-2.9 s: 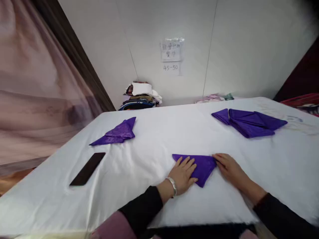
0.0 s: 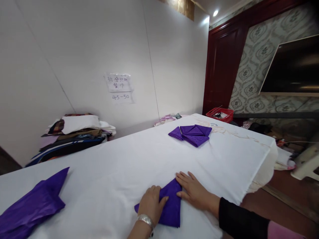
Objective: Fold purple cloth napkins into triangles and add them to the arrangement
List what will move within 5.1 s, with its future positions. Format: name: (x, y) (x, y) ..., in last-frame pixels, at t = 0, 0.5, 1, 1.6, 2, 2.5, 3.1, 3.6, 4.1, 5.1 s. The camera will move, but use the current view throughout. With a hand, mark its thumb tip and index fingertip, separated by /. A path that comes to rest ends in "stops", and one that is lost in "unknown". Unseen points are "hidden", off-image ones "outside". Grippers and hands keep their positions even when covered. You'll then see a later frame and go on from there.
purple triangular cloth napkin: (168, 205) (170, 210) (154, 184) (157, 188) (160, 193) (154, 204) (147, 194) (157, 170) (158, 166) (159, 175)
left hand: (164, 196)/(162, 193) (165, 201)/(163, 203) (153, 180)/(150, 183) (157, 183)/(155, 183) (156, 183)/(157, 181) (144, 180)/(146, 176) (144, 181)/(145, 174) (149, 186)/(147, 181) (142, 184)/(137, 181) (144, 188)/(144, 179)
right hand: (178, 196)/(174, 177) (178, 198)/(173, 180) (167, 175)/(160, 170) (164, 179)/(159, 174) (165, 181)/(160, 177) (160, 192)/(154, 183) (149, 177)/(146, 176) (160, 161)/(160, 160) (164, 159)/(164, 158) (164, 170)/(168, 154)

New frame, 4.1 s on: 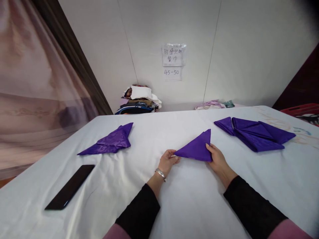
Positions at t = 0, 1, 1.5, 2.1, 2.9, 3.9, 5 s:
purple triangular cloth napkin: (198, 149) (196, 157) (196, 158) (195, 161) (193, 159) stops
left hand: (180, 156)/(176, 152) (180, 161)/(182, 153) (183, 163)/(186, 160) (176, 158)/(176, 155) (173, 153)/(175, 156) (180, 160)/(178, 159) (187, 166)/(194, 159)
right hand: (205, 144)/(205, 143) (202, 155)/(209, 141) (201, 152)/(199, 146) (201, 157)/(199, 150) (201, 155)/(199, 148) stops

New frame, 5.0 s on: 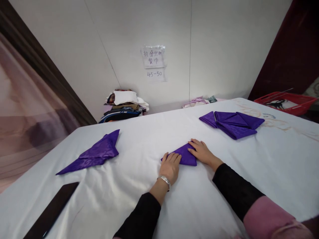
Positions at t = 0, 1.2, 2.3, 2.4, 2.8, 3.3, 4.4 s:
purple triangular cloth napkin: (184, 155) (179, 161) stops
left hand: (177, 164)/(183, 156) (167, 161)/(165, 158) (162, 174)/(163, 174) (162, 174)/(164, 173) (161, 174)/(163, 172) (161, 173)/(167, 169) (161, 174)/(164, 172)
right hand: (189, 149)/(188, 142) (190, 158)/(185, 149) (190, 157)/(186, 153) (191, 157)/(186, 153) (192, 158)/(192, 158) (193, 157)/(197, 159) (193, 157)/(198, 159)

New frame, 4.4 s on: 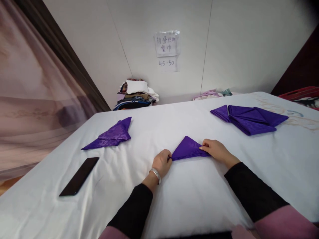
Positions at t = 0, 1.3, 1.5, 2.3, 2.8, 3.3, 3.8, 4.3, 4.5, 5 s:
left hand: (168, 159)/(171, 157) (168, 160)/(168, 163) (167, 160)/(168, 163) (172, 159)/(176, 159) (174, 159)/(177, 154) (175, 157)/(177, 156) (195, 153)/(192, 144) (194, 153)/(192, 144) (194, 154)/(192, 143) (201, 152)/(201, 141)
right hand: (201, 147)/(205, 149) (200, 147)/(204, 149) (201, 147)/(204, 149) (200, 147)/(204, 149) (200, 147)/(204, 149) (200, 147)/(204, 149) (205, 144)/(206, 147) (208, 143)/(213, 151) (210, 151)/(211, 152) (211, 152)/(213, 155)

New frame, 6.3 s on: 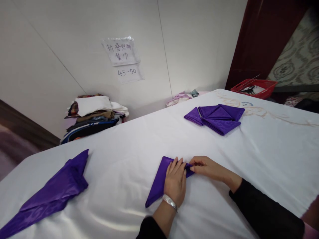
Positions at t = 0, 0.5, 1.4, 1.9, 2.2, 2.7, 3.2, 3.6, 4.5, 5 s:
left hand: (184, 172)/(187, 162) (186, 173)/(187, 162) (182, 174)/(188, 170) (181, 174)/(186, 171) (180, 173)/(185, 171) (181, 176)/(187, 174) (182, 177)/(190, 174) (183, 178)/(190, 175) (183, 174)/(192, 167) (183, 173)/(189, 163)
right hand: (191, 168)/(191, 171) (188, 165)/(191, 169) (198, 160)/(195, 162) (190, 170)/(196, 176) (194, 172)/(194, 174) (194, 169)/(192, 171) (195, 171)/(188, 169) (190, 168)/(187, 167) (194, 170)/(186, 164) (193, 171)/(183, 162)

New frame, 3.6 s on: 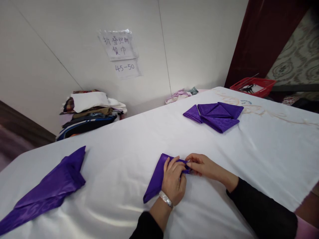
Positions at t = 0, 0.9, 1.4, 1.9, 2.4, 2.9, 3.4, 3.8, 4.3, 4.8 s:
left hand: (181, 175)/(189, 172) (181, 172)/(190, 164) (182, 171)/(188, 160) (182, 171)/(186, 160) (175, 168)/(175, 158) (176, 169)/(175, 157) (183, 171)/(179, 159) (186, 174)/(180, 160) (184, 172)/(180, 159) (183, 172)/(181, 159)
right hand: (188, 166)/(185, 165) (192, 167)/(184, 161) (192, 168)/(181, 160) (190, 168)/(181, 154) (192, 167)/(183, 155) (195, 166)/(189, 162) (195, 165)/(194, 164) (179, 197)/(170, 171) (176, 196)/(172, 166) (178, 192)/(175, 165)

